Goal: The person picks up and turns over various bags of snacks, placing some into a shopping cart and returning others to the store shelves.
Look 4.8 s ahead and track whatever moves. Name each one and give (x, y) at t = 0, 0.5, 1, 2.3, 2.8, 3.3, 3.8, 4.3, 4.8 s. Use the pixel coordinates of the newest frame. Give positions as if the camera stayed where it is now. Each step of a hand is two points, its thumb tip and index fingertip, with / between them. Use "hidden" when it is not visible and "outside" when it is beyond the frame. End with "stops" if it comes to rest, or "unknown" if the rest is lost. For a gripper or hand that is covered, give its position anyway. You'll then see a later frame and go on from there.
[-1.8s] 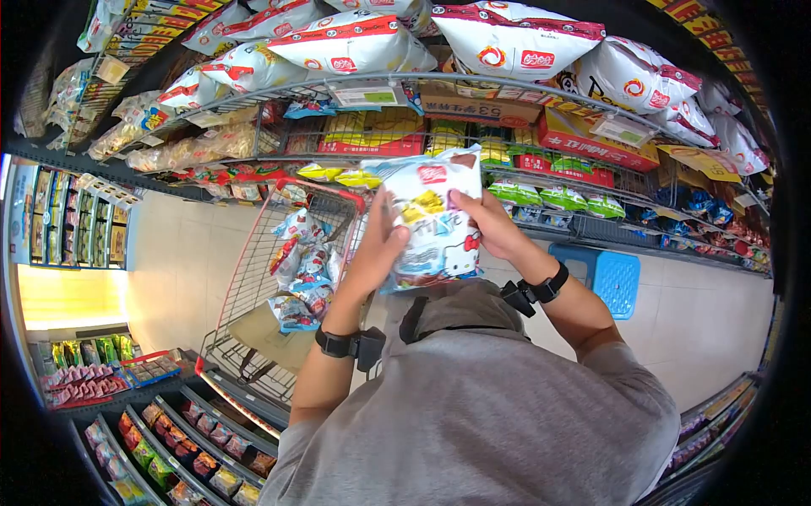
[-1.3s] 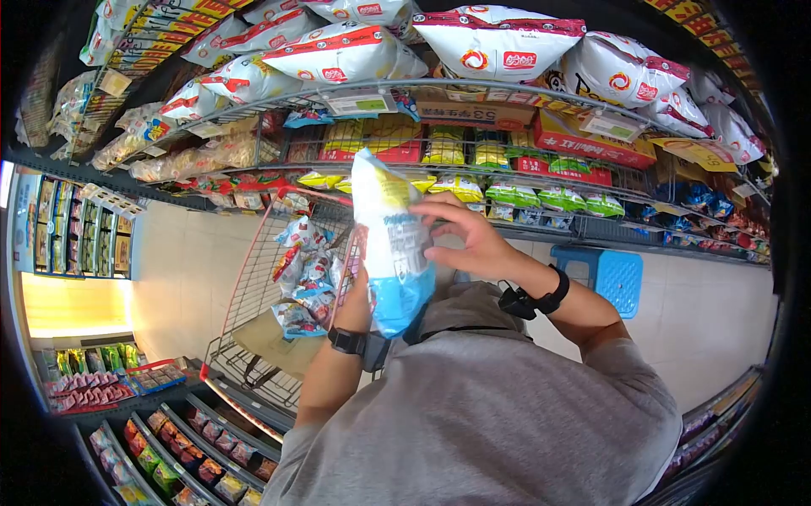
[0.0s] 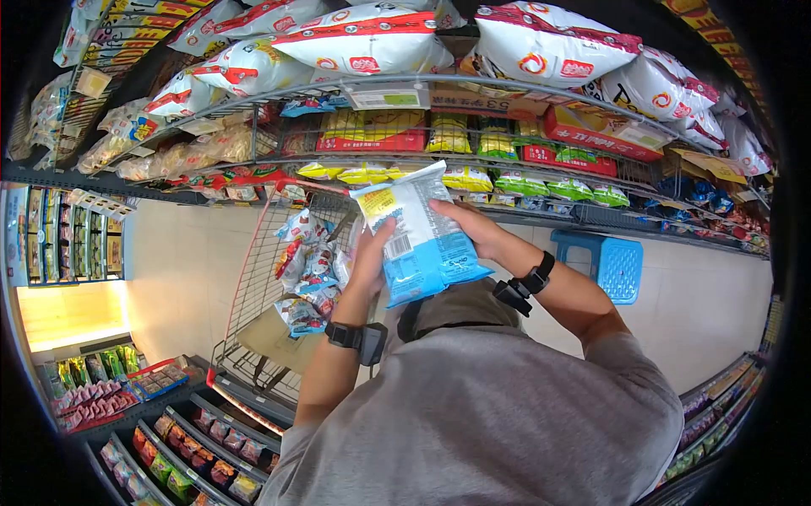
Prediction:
blue and white snack bag: (419, 235) (347, 200) (294, 164) (288, 142) stops
pink and white snack bag: hidden hidden (346, 278) (346, 278) (346, 278) (345, 285) (338, 283) (296, 254) (369, 246)
left hand: (392, 222)/(394, 212) (345, 213)/(313, 178) (266, 178)/(258, 155) (292, 235)/(295, 233) (345, 304)/(349, 304) (337, 305)/(341, 303) (330, 304)/(326, 297) (290, 270)/(277, 254) (340, 251)/(342, 230)
right hand: (432, 205)/(421, 211) (349, 215)/(358, 175) (274, 160)/(284, 135) (322, 195)/(322, 188) (324, 263)/(333, 261) (338, 259)/(339, 256) (329, 275)/(330, 275) (260, 241)/(262, 237) (364, 225)/(388, 195)

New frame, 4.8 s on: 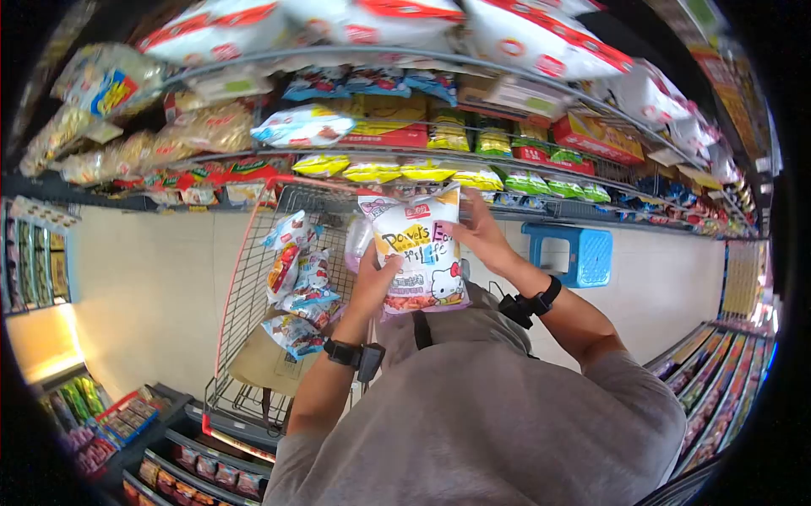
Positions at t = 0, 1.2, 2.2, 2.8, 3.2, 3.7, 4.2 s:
pink and white snack bag: (418, 250) (621, 252) (593, 248) (585, 249) (592, 237) (563, 212) (617, 205)
left hand: (399, 260)/(391, 235) (727, 405)/(726, 404) unknown
right hand: (445, 228)/(455, 195) (651, 229)/(628, 215) (628, 221)/(602, 204) (623, 221)/(589, 202) (628, 221)/(595, 198) (590, 231)/(587, 199) (623, 219)/(619, 196)

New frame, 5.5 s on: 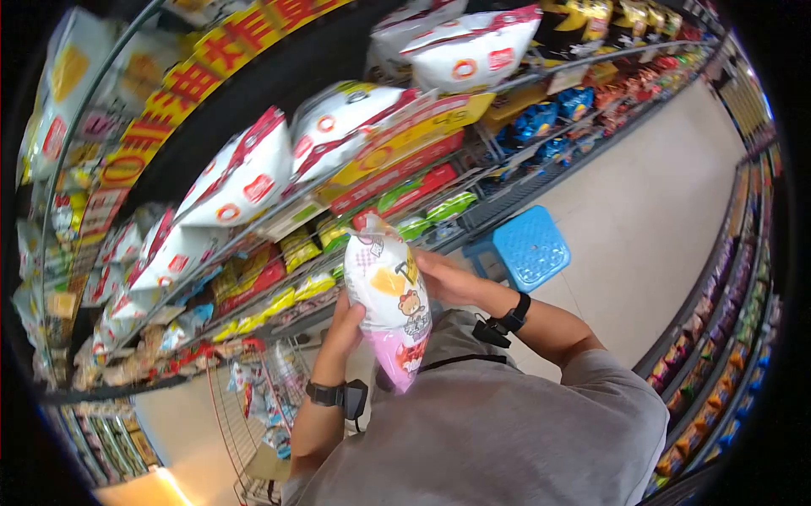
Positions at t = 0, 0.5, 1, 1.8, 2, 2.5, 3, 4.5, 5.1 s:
pink and white snack bag: (389, 299) (443, 233) (415, 206) (463, 160) (460, 160) stops
blue and white snack bag: hidden hidden hidden hidden hidden (272, 408) (272, 408) (230, 414) (226, 376)
wire shopping cart with red trim: (262, 417) (262, 417) (262, 417) (262, 417) (262, 417) (263, 430) (263, 437) (250, 441) (250, 441)
left hand: (359, 306)/(367, 272) (443, 267)/(430, 226) (411, 242)/(391, 195) (448, 172)/(439, 153) (422, 187)/(410, 165) (290, 420)/(281, 425) (301, 423)/(293, 426) (228, 426)/(228, 424) (230, 416)/(231, 408)
right hand: (416, 256)/(389, 256) (482, 262)/(492, 218) (461, 219)/(457, 173) (494, 149)/(491, 139) (494, 146)/(491, 134) (355, 297)/(349, 296) (278, 369)/(277, 369) (234, 407)/(255, 417) (211, 384)/(215, 371)

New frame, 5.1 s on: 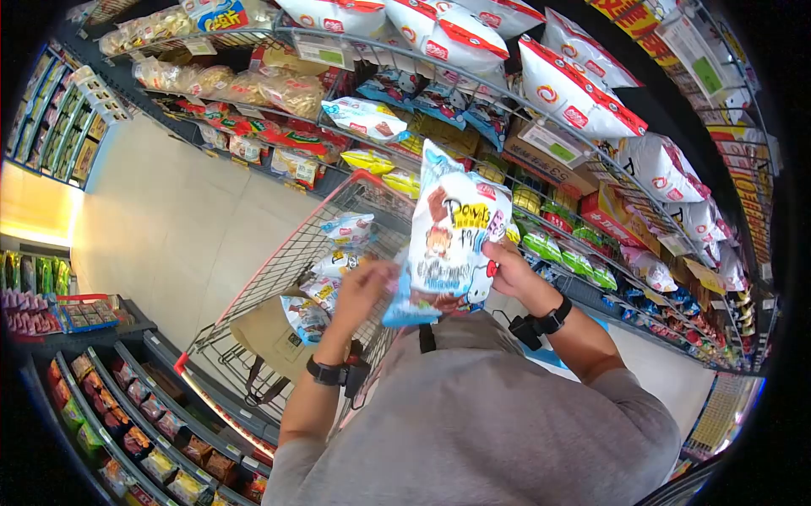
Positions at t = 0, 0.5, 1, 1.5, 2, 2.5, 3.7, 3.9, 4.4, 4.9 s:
blue and white snack bag: (449, 238) (477, 291) (477, 295) (439, 254) (446, 234) (428, 259) (452, 235) (435, 240) (421, 231) (446, 238)
left hand: (389, 279)/(395, 271) (487, 312)/(484, 249) (484, 318)/(483, 252) (439, 279)/(410, 231) (429, 271)/(404, 229) (404, 255)/(401, 236) (422, 265)/(402, 229) (437, 269)/(408, 223) (437, 261)/(410, 219) (430, 246)/(417, 211)
right hand: (484, 246)/(463, 227) (504, 232)/(453, 237) (494, 236)/(451, 241) (469, 249)/(469, 223) (457, 250)/(466, 216) (461, 256)/(457, 222) (460, 258)/(477, 217) (454, 276)/(468, 221) (457, 286)/(456, 238) (485, 237)/(485, 209)

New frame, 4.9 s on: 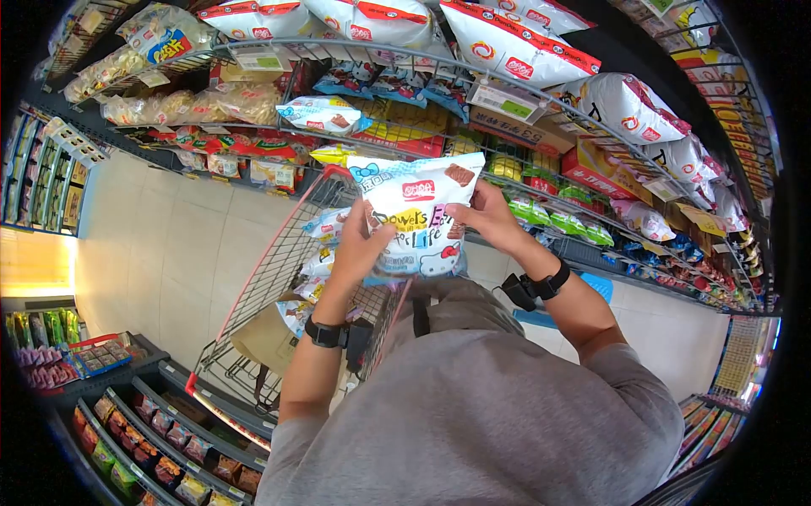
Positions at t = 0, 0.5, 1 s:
blue and white snack bag: (416, 218) (431, 157) (401, 141)
left hand: (394, 228)/(378, 195) (388, 162)/(380, 151) (371, 130)/(371, 131)
right hand: (449, 210)/(446, 182) (462, 181)/(463, 153) (445, 157)/(440, 137)

